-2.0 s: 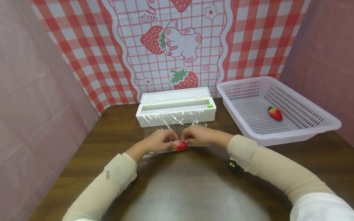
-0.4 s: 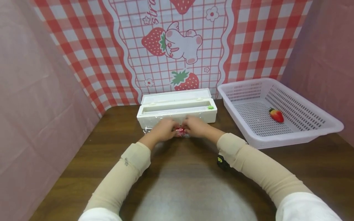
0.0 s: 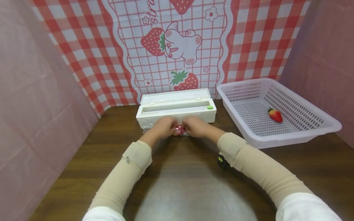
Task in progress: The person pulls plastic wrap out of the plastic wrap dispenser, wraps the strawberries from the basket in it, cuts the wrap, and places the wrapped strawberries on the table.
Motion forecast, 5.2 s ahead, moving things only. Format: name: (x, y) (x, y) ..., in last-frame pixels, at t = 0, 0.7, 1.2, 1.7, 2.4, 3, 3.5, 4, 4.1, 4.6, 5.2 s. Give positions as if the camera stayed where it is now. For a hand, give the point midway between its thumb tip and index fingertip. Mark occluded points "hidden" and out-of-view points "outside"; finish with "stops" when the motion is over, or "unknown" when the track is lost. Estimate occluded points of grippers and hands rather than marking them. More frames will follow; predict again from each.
clear plastic wrap sheet: (179, 128) (191, 133) stops
green cutter slider: (210, 107) (210, 107) (210, 107) (210, 107) (210, 110) (205, 111) (202, 112) (201, 112) (201, 112) hidden hidden
left hand: (179, 128) (183, 125) (197, 114) (207, 107) (211, 110) (206, 110) (203, 110) (202, 111) (202, 111) (200, 111) (197, 111)
right hand: (189, 129) (202, 110) (209, 109) stops

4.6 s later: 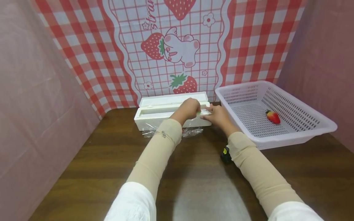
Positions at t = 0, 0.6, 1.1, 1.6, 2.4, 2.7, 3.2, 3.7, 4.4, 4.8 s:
left hand: (199, 113) (196, 113) (193, 113) (191, 113) (181, 114) (179, 114) (177, 115) (175, 115) (173, 115) (170, 115)

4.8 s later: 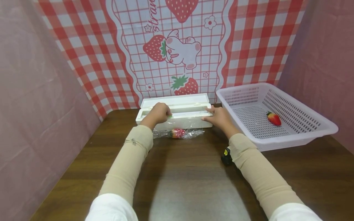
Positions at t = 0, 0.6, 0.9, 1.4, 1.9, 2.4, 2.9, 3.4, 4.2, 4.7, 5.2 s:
green cutter slider: (168, 116) (162, 117) (160, 117) (156, 118) (153, 118) (152, 118) (151, 118) (148, 117) (141, 118) stops
left hand: (172, 116) (165, 117) (163, 117) (160, 117) (158, 117) (157, 117) (157, 117) (152, 117) (146, 117) (142, 117) (146, 118)

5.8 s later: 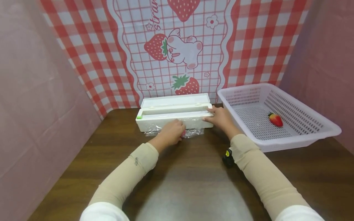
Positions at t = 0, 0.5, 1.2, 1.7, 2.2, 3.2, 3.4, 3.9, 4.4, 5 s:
red strawberry: (183, 133) (185, 142) (191, 146) (191, 147) (189, 148) (189, 142) (190, 142) (188, 141) (190, 141) (191, 138)
clear plastic wrap sheet: (186, 133) (188, 139) (195, 141) (192, 143) (189, 146) (189, 142) (190, 142) (190, 141) (194, 141) (195, 138)
left hand: (184, 135) (187, 142) (196, 147) (192, 148) (188, 146) (188, 141) (187, 140) (185, 141) (196, 139) (196, 140)
right hand: (208, 113) (212, 116) (214, 108) (196, 145) (197, 147) (200, 138) (202, 141) (205, 142) (209, 139) (211, 135)

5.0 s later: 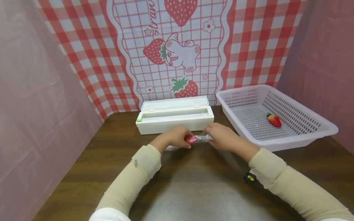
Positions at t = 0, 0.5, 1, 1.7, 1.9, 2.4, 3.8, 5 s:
red strawberry: (190, 140) (193, 129) (196, 129) (193, 133) (192, 133) (197, 131) (195, 133) (193, 133)
clear plastic wrap sheet: (195, 139) (196, 128) (199, 128) (195, 133) stops
left hand: (195, 142) (199, 131) (202, 130) (198, 134) (196, 132) (186, 125) (196, 128) (197, 130)
right hand: (210, 137) (204, 129) (203, 129) (201, 131) (201, 131) (207, 129) (203, 128) (202, 130)

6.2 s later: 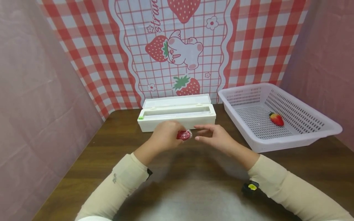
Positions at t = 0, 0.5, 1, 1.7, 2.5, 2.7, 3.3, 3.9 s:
red strawberry: (184, 135) (172, 135) (152, 132) (133, 136) (128, 140) (121, 142) stops
clear plastic wrap sheet: (185, 135) (173, 135) (153, 132) (134, 136) (128, 141) (120, 142) stops
left hand: (188, 137) (176, 137) (158, 135) (139, 136) (132, 137) (139, 126) (167, 115) (171, 113)
right hand: (198, 132) (201, 136) (203, 138) (203, 139) (206, 122) (205, 113) (206, 114) (207, 109)

